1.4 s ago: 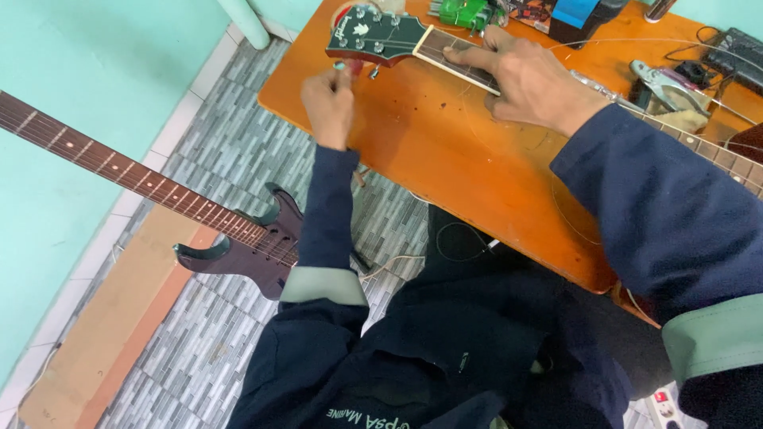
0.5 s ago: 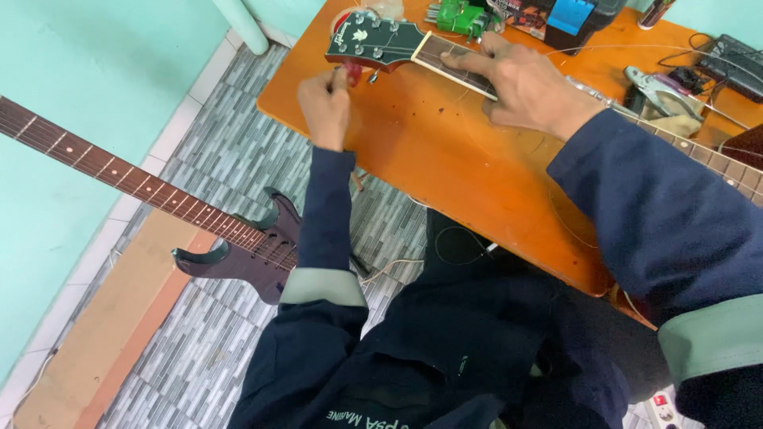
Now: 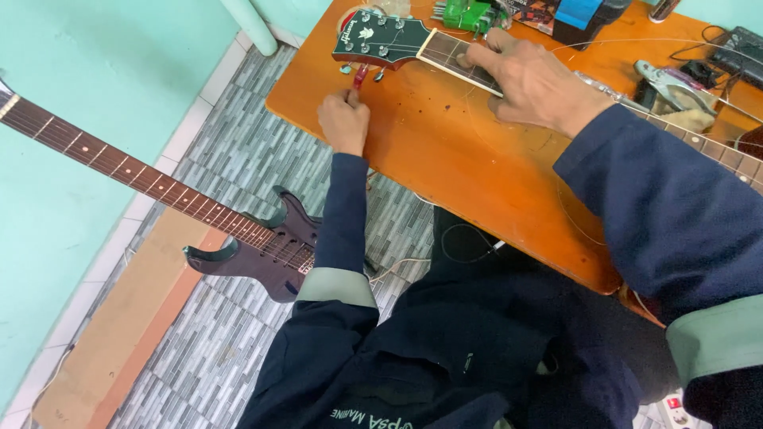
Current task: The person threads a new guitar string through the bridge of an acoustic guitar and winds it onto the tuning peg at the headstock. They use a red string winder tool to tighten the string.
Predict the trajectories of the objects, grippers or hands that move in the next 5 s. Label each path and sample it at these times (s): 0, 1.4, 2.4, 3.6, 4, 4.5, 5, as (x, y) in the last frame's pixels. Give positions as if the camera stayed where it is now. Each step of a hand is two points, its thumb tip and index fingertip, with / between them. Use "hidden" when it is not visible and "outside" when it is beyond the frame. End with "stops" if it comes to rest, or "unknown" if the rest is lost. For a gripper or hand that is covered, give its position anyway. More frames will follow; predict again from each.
left hand: (350, 98)/(342, 110) (338, 61)/(334, 92) (335, 62)/(332, 92) (338, 75)/(338, 99) (344, 96)/(341, 102) (352, 73)/(347, 96) (359, 101)/(361, 107)
right hand: (496, 95)/(470, 58) (495, 98)/(474, 56) (497, 95)/(471, 52) (415, 56)/(379, 35) (421, 60)/(378, 35) stops

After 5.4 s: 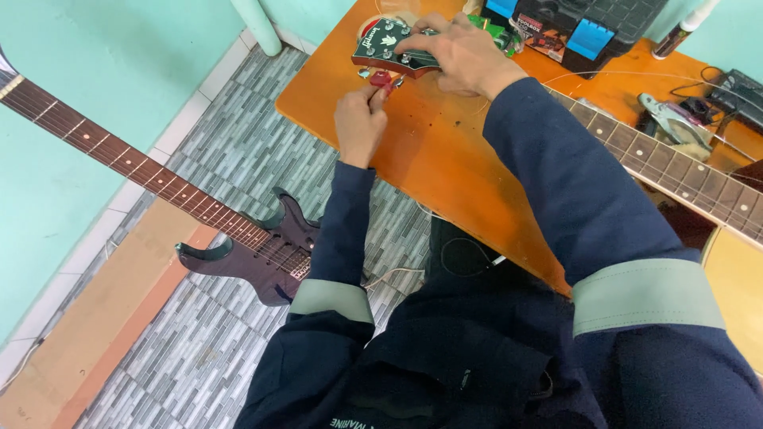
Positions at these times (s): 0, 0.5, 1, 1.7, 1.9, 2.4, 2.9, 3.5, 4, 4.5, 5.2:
left hand: (382, 92)/(381, 105) (388, 82)/(371, 85) (351, 70)/(376, 84) (355, 100)/(356, 96) (357, 98)/(354, 95) (387, 113)/(382, 116) (378, 67)/(397, 104) (398, 79)/(362, 97) (372, 60)/(371, 85) (366, 70)/(363, 81) (378, 62)/(383, 95)
right hand: (443, 71)/(401, 47) (439, 71)/(398, 45) (441, 65)/(399, 43) (435, 70)/(401, 44) (436, 67)/(400, 43) (434, 60)/(401, 40) (434, 79)/(433, 12) (518, 118)/(522, 56) (527, 112)/(523, 56) (526, 111)/(526, 58) (532, 109)/(526, 55)

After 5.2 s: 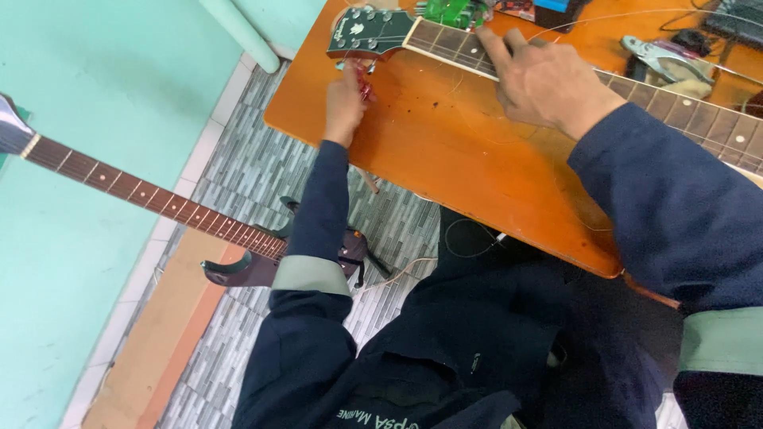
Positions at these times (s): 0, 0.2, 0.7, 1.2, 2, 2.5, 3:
red string winder: (362, 86) (356, 77) (356, 71) (352, 71) (351, 71) (356, 80) (351, 71)
left hand: (348, 61)/(360, 93) (343, 63)/(365, 92) (365, 79)/(349, 73) (343, 61)/(347, 86) (363, 75)/(335, 86) (347, 62)/(356, 95) (362, 75)/(351, 91)

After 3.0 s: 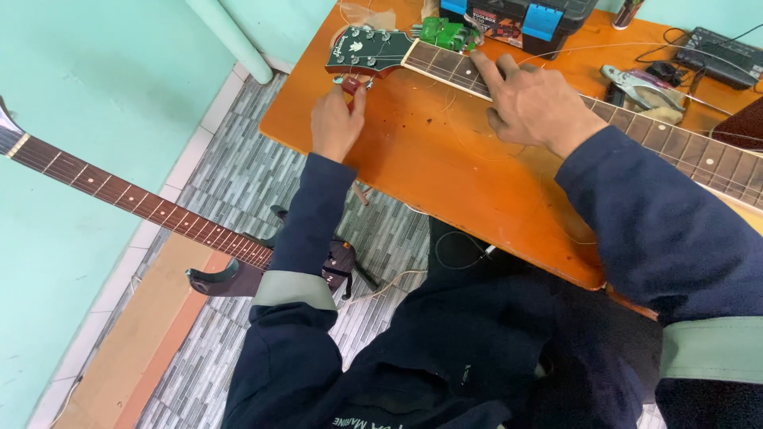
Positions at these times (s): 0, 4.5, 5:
red string winder: (352, 86) (346, 92) (338, 103)
left hand: (362, 90)/(350, 105) (334, 79)/(347, 113) (321, 94)/(355, 110)

